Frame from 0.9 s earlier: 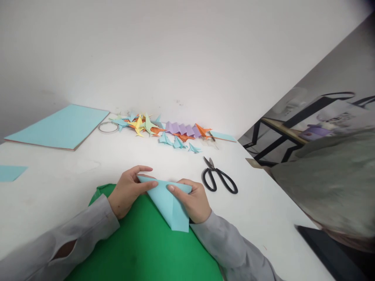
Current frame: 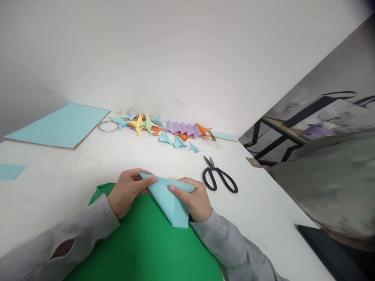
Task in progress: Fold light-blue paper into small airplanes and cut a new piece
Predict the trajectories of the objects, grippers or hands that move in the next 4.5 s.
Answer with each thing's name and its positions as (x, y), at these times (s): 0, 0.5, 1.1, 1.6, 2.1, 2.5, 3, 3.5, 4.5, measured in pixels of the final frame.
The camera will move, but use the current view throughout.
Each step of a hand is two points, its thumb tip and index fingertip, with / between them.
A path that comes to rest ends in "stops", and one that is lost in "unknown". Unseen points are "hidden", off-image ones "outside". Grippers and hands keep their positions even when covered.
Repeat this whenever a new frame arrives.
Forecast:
left hand: (158, 178)/(155, 176) (157, 176)/(160, 176) (157, 175)/(159, 177) (157, 175)/(158, 178) (153, 171)/(152, 180) (152, 169)/(151, 180) (152, 170)/(150, 181) (152, 170)/(150, 181) (148, 166)/(151, 178)

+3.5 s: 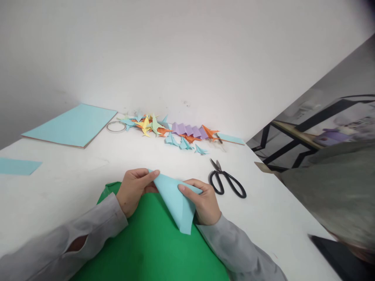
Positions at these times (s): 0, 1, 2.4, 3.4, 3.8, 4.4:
left hand: (160, 171)/(157, 181) (157, 167)/(159, 178) (166, 179)/(164, 185) (166, 180)/(164, 186) (160, 171)/(160, 185) (152, 163)/(160, 183)

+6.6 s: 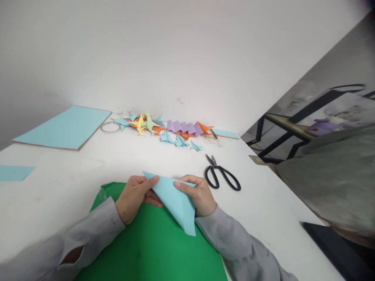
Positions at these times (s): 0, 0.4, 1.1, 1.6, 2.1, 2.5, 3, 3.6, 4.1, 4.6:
folded light-blue paper sheet: (176, 199) (177, 200) (173, 195) (175, 198) (172, 199) (171, 200) (172, 199) (170, 223) (167, 230) (174, 227)
left hand: (163, 177)/(165, 188) (159, 174)/(158, 187) (154, 169)/(156, 173) (151, 167)/(154, 177) (161, 180)/(162, 183) (161, 179)/(161, 182) (161, 179)/(160, 183) (165, 191)/(163, 195) (166, 197)/(163, 201) (164, 184)/(158, 192)
right hand: (174, 183)/(177, 186) (174, 183)/(178, 186) (173, 182)/(174, 184) (173, 183)/(174, 184) (170, 185)/(171, 186) (170, 185)/(171, 186) (170, 185)/(170, 186) (171, 191)/(176, 203) (166, 206)/(183, 212) (169, 203)/(189, 207)

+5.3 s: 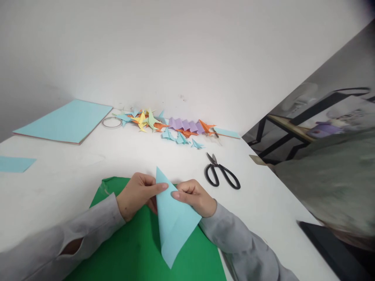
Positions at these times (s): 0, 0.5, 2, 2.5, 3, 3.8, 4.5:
folded light-blue paper sheet: (174, 218) (177, 219) (177, 193) (178, 189) (179, 185) (175, 196) (178, 205)
left hand: (170, 184)/(160, 197) (173, 189)/(161, 207) (173, 189)/(158, 199) (172, 187)/(159, 197) (169, 185)/(160, 194) (165, 188)/(158, 196) (167, 182)/(155, 198)
right hand: (172, 193)/(189, 200) (174, 192)/(190, 200) (181, 173)/(193, 188) (184, 170)/(195, 185) (187, 167)/(196, 182) (182, 173)/(192, 188) (185, 172)/(184, 191)

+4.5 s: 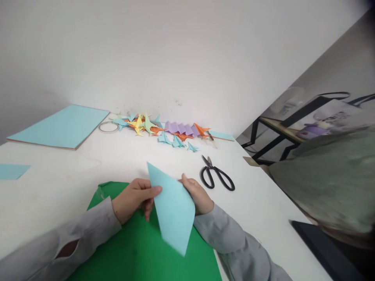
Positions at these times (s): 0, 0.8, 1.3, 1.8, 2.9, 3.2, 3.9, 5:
folded light-blue paper sheet: (173, 208) (171, 178) (171, 177) (162, 170) (178, 167) (180, 164) (161, 182) (160, 182)
left hand: (163, 186)/(151, 202) (167, 192)/(167, 208) (168, 192)/(161, 203) (160, 182)/(151, 193) (155, 174)/(148, 185) (151, 168)/(150, 182) (167, 199)/(167, 205) (165, 202)/(163, 208)
right hand: (180, 175)/(179, 194) (163, 192)/(166, 208) (163, 190)/(168, 207) (169, 183)/(173, 202) (173, 176)/(173, 188) (179, 171)/(174, 184) (172, 179)/(174, 201) (181, 173)/(178, 202)

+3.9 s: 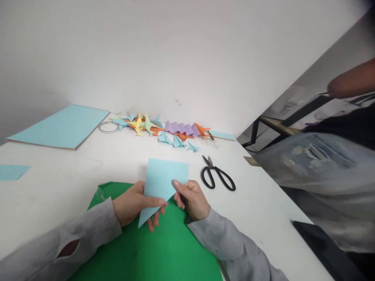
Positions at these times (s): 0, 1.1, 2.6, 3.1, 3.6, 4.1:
folded light-blue paper sheet: (162, 182) (161, 182) (166, 180) (171, 175) (175, 169) (172, 172)
left hand: (167, 199)/(167, 206) (166, 203)/(164, 209) (171, 203)/(163, 214) (170, 199)/(164, 210) (169, 194)/(154, 215) (165, 194)/(149, 212)
right hand: (173, 179)/(175, 201) (182, 173)/(178, 203) (164, 192)/(170, 211) (171, 182)/(176, 205) (184, 171)/(186, 194) (191, 166)/(190, 194)

